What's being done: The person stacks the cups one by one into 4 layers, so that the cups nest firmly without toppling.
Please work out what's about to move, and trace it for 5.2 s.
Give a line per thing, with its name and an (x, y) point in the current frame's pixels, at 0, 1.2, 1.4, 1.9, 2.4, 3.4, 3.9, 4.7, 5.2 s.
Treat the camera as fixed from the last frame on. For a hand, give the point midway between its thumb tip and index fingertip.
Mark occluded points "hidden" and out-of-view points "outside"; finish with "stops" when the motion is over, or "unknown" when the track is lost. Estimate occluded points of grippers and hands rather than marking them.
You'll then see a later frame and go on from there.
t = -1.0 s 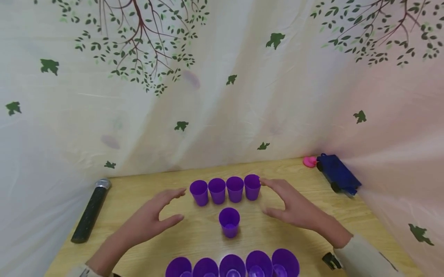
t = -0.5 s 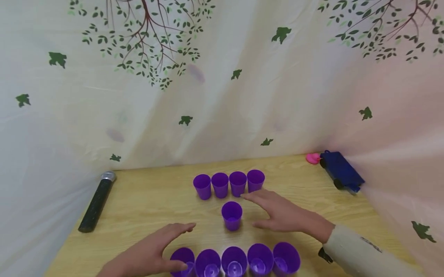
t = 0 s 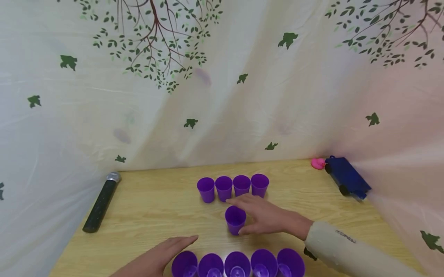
purple plastic cup: (236, 219) (236, 221) (236, 221) (236, 220) (237, 219) (243, 214) (244, 211) (246, 205) (249, 200)
purple plastic cup: (185, 265) (184, 264) (185, 263) (184, 263) (183, 260) (187, 251) (188, 252) (190, 256) (187, 253)
left hand: (193, 259) (194, 259) (194, 258) (193, 257) (191, 255) (195, 245) (196, 246) (199, 250) (196, 245)
right hand: (233, 215) (230, 215) (231, 215) (230, 215) (231, 214) (237, 209) (238, 205) (241, 198) (243, 192)

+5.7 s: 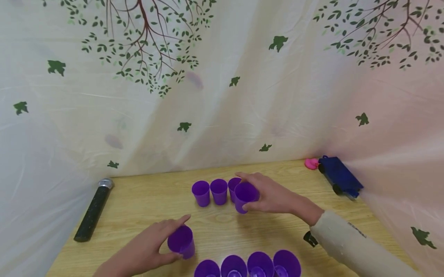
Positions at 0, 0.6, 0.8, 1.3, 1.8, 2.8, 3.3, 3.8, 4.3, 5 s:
purple plastic cup: (246, 197) (248, 194) (249, 192) (251, 185) (253, 180) (254, 175) (253, 172) (251, 172) stops
purple plastic cup: (182, 242) (188, 229) (190, 227) (193, 226) (197, 220) (202, 207) stops
left hand: (189, 235) (194, 221) (196, 219) (198, 218) (202, 214) (206, 201) stops
right hand: (240, 190) (243, 186) (244, 184) (246, 176) (249, 172) (250, 167) (249, 164) (246, 163) stops

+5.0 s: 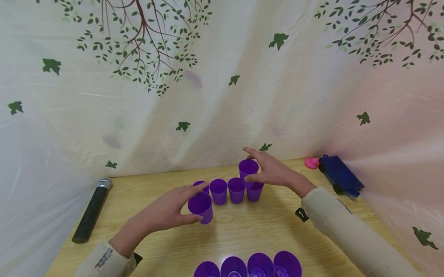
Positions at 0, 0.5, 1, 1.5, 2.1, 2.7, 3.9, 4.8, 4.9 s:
purple plastic cup: (201, 208) (200, 205) (199, 194) (200, 187) (201, 181) (203, 179) hidden (206, 177) (206, 177)
left hand: (206, 201) (205, 198) (203, 187) (205, 179) (205, 173) (207, 172) unknown
right hand: (244, 163) (245, 163) (247, 162) (262, 164) (277, 182) (285, 212) (283, 225) unknown

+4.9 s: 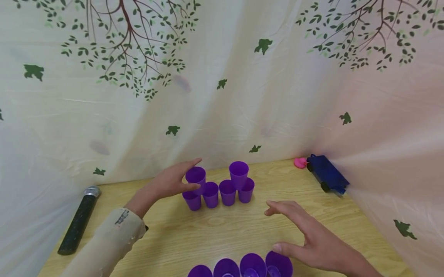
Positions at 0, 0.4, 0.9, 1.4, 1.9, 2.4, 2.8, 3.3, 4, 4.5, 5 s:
right hand: (272, 223) (272, 223) (272, 223) (272, 223) (272, 224) (272, 225) (272, 225) (275, 244) (269, 256) stops

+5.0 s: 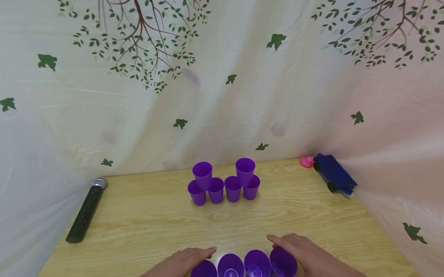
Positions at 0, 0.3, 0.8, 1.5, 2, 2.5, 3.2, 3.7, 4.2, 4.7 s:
purple plastic cup: (283, 262) (283, 261) (283, 254) (278, 244) (268, 237) (265, 230) (256, 215) (251, 201) (245, 191) (240, 184)
right hand: (275, 258) (276, 257) (275, 248) (270, 238) (262, 231) (258, 225) (251, 209) (247, 193) (240, 184) (236, 177)

